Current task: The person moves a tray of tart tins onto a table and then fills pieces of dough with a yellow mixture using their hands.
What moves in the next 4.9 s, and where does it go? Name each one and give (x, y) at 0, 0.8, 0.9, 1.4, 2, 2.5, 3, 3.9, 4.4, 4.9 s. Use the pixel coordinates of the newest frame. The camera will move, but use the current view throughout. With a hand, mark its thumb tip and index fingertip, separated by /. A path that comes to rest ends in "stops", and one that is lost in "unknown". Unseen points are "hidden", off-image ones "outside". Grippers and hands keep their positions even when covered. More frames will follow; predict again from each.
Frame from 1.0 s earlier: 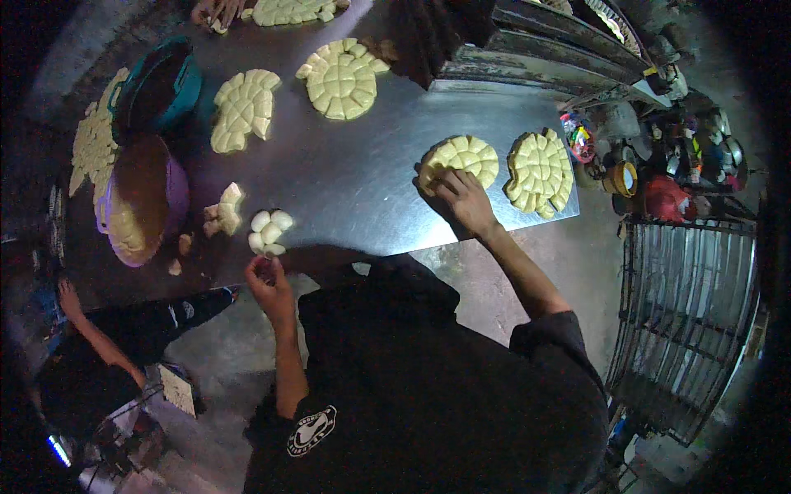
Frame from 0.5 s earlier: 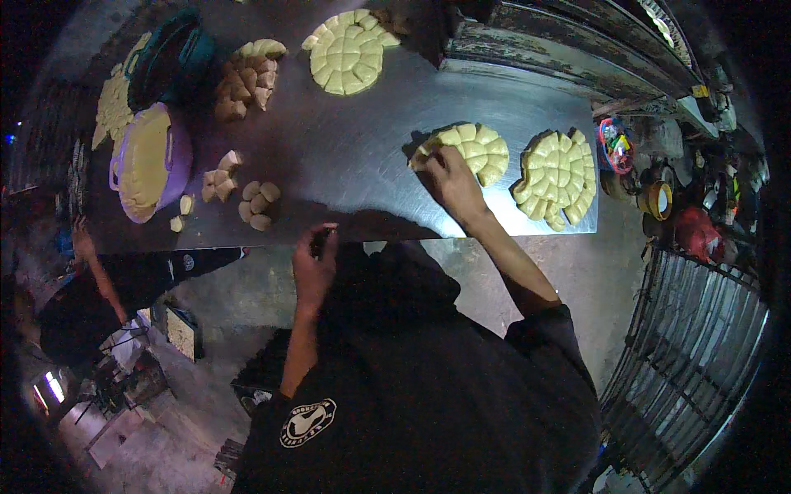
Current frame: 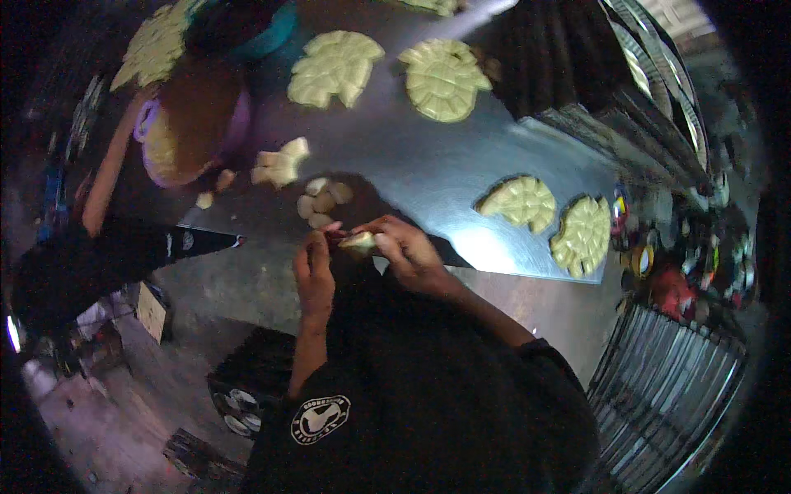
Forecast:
small piece of dough: (358, 241) (185, 216) (196, 195) (227, 223) (328, 197) (426, 256) (366, 263) (354, 212) hidden hidden
cluster of dough balls: (323, 203) (323, 203) (323, 203) (323, 203) (323, 203) (323, 203) (323, 203) (332, 203) (315, 191) (445, 171)
left hand: (331, 238)/(343, 231) (202, 234)/(182, 191) (209, 210)/(191, 191) (230, 214)/(227, 208) (313, 224)/(319, 189) (411, 237)/(418, 224) (356, 254)/(366, 234) (340, 230)/(316, 195) (294, 244)/(271, 228) (300, 259)/(280, 246)
right hand: (376, 247)/(367, 233) (184, 214)/(188, 168) (192, 191)/(189, 163) (206, 155)/(210, 148) (352, 229)/(331, 196) (447, 280)/(439, 262) (369, 278)/(360, 238) (362, 214)/(371, 201) (311, 211)/(306, 194) (451, 113)/(415, 144)

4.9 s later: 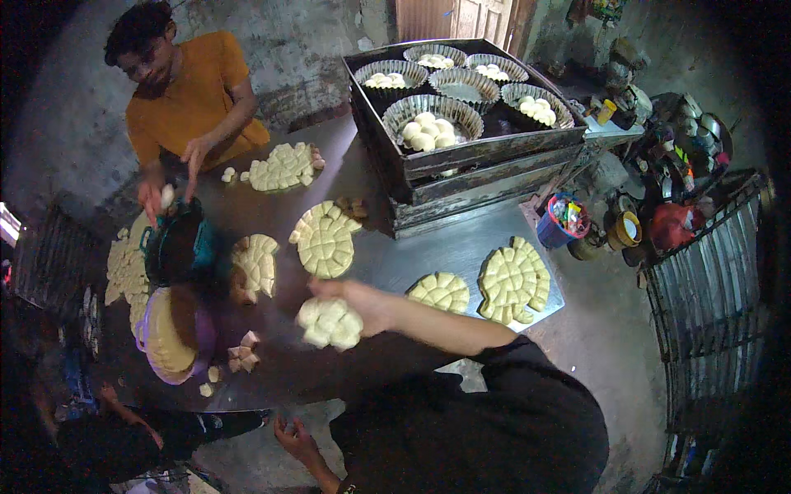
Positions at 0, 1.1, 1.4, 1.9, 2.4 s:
left hand: (294, 420)/(274, 415) outside outside (499, 478)/(501, 476) outside
right hand: (311, 281)/(300, 315) (303, 385)/(292, 365) (316, 488)/(299, 482) outside outside

